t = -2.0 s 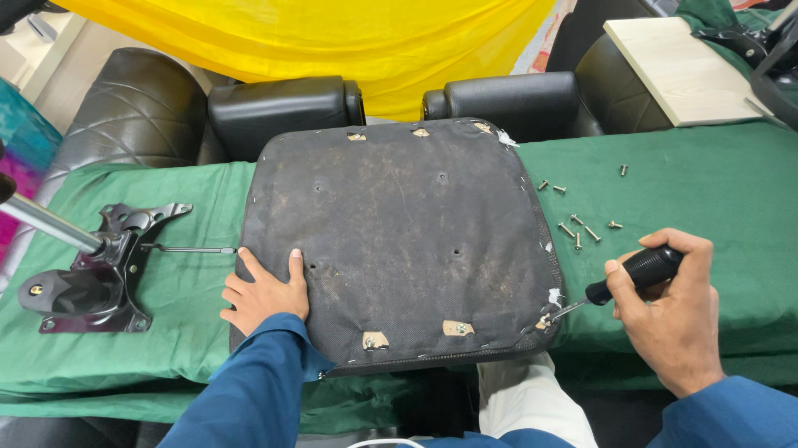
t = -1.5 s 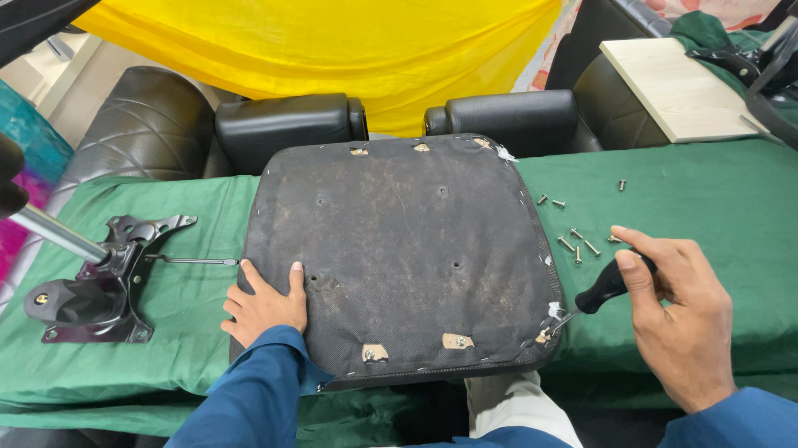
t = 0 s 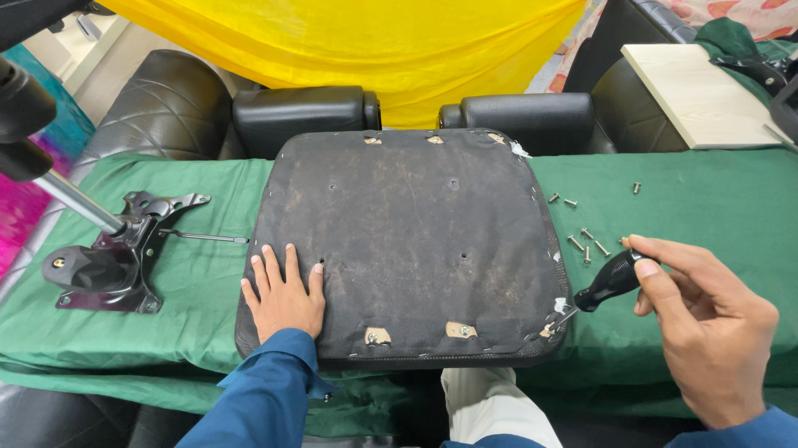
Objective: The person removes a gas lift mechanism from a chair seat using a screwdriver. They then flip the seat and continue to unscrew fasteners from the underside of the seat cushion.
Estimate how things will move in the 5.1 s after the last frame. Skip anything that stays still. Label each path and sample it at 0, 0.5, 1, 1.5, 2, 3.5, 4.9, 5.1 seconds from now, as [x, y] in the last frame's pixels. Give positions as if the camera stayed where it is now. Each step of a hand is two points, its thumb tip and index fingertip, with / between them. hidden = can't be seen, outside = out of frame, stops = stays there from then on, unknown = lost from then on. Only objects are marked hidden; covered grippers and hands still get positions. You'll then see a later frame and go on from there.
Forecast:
right hand: [638, 264]/[638, 240] [641, 268]/[633, 242] [649, 255]/[641, 234] [652, 260]/[643, 239] [648, 261]/[651, 233] [655, 258]/[665, 237] [636, 261]/[651, 248] [653, 264]/[666, 236]

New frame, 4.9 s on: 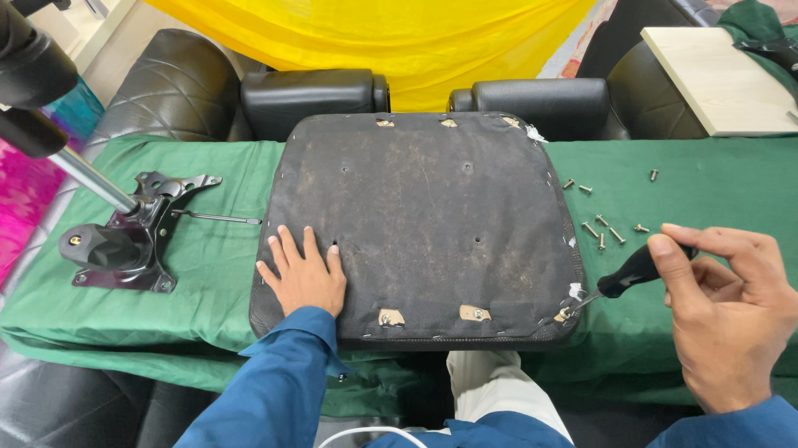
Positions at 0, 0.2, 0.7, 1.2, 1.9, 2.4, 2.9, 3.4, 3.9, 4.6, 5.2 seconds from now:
left hand: [337, 250]/[307, 225] [431, 268]/[422, 240] [512, 371]/[561, 311] [526, 340]/[544, 270] [393, 274]/[366, 227] stops
right hand: [659, 244]/[676, 231] [677, 246]/[692, 218] [676, 241]/[691, 221] [681, 237]/[687, 215] [664, 246]/[679, 230] [666, 239]/[685, 227] [654, 238]/[664, 226] [665, 241]/[673, 223] [672, 242]/[677, 223] [682, 242]/[694, 210] [702, 244]/[689, 216]

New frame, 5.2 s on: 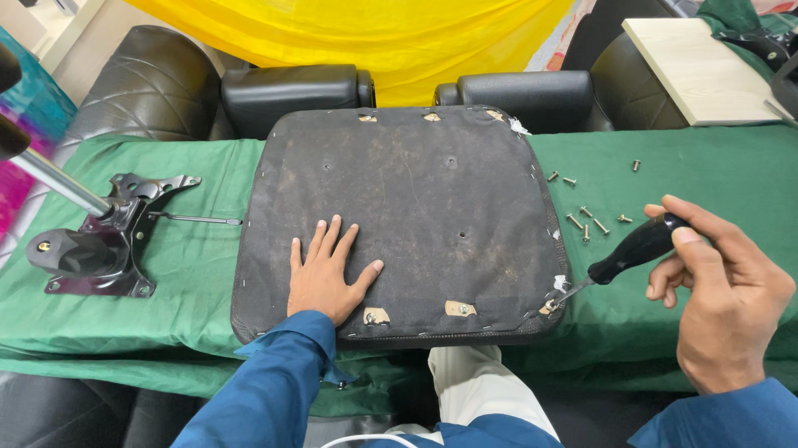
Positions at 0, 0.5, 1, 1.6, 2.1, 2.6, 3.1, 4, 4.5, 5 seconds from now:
right hand: [684, 233]/[671, 206] [681, 230]/[667, 204] [674, 234]/[669, 206] [663, 229]/[672, 213] [663, 227]/[676, 214] [662, 223]/[672, 214] [667, 230]/[664, 213] [683, 228]/[674, 201] [668, 232]/[668, 205] [678, 230]/[670, 205]

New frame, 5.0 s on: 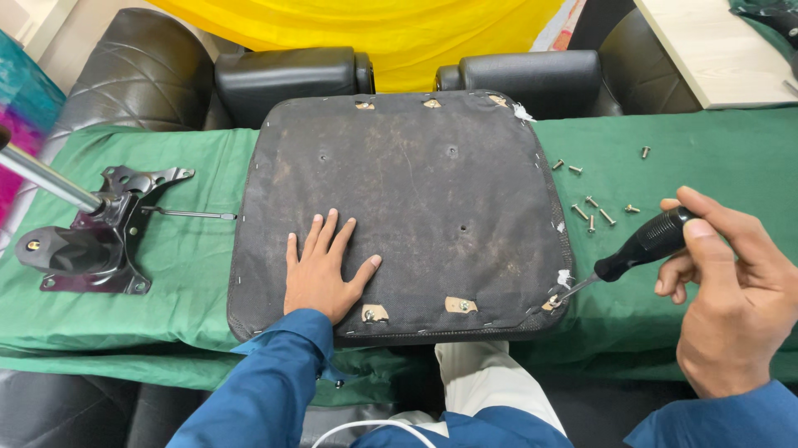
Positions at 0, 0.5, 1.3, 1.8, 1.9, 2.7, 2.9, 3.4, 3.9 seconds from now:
black-handled screwdriver: [628, 254] [623, 251] [611, 251] [614, 251] [619, 254] [614, 255] [618, 251] stops
right hand: [694, 225]/[685, 198] [670, 232]/[669, 204] [643, 226]/[652, 204] [652, 229]/[659, 207] [670, 230]/[661, 201] [641, 213]/[654, 197] [674, 218]/[671, 191] [682, 215]/[673, 191] [680, 217]/[678, 189]

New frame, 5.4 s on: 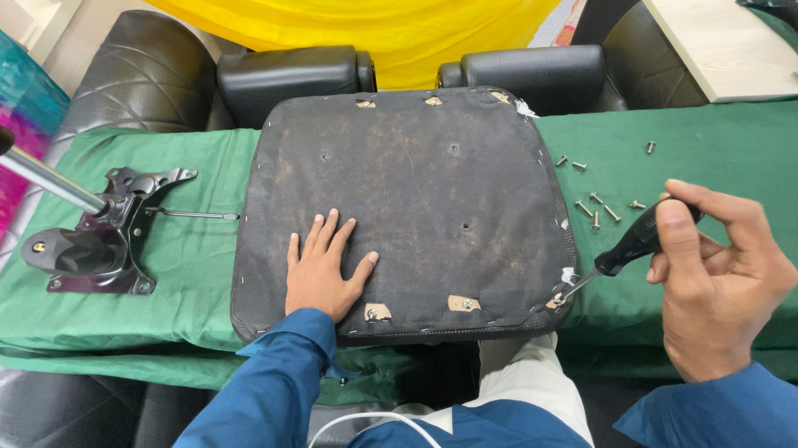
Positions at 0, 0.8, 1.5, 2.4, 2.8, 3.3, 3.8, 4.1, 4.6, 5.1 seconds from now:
black-handled screwdriver: [627, 248] [627, 243] [625, 241] [632, 248] [636, 250] [631, 247] [585, 299] hidden hidden hidden
right hand: [666, 206]/[675, 188] [669, 202]/[673, 190] [669, 206]/[679, 190] [659, 205]/[687, 198] [663, 206]/[686, 193] [654, 213]/[685, 194] [689, 256]/[688, 258] [656, 328]/[588, 323] [690, 407]/[676, 400] [656, 370]/[648, 358]

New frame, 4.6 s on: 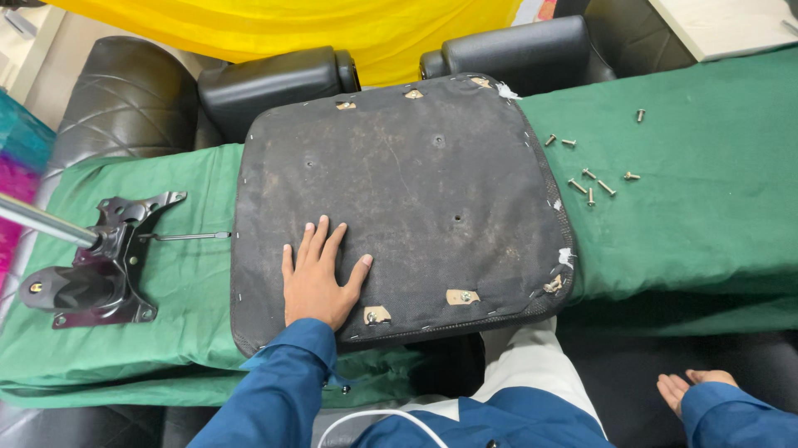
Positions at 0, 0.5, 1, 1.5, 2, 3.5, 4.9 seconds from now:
left hand: [367, 261]/[341, 226] [449, 254]/[434, 219] [595, 327]/[597, 317] [628, 349]/[628, 341] [547, 319]/[542, 307] [535, 270]/[525, 250] [470, 211]/[441, 171]
right hand: [702, 375]/[688, 370] [664, 342]/[656, 330] [677, 340]/[672, 330] [695, 327]/[683, 316] [615, 307]/[609, 299] [573, 243]/[571, 241] [571, 212]/[573, 199]

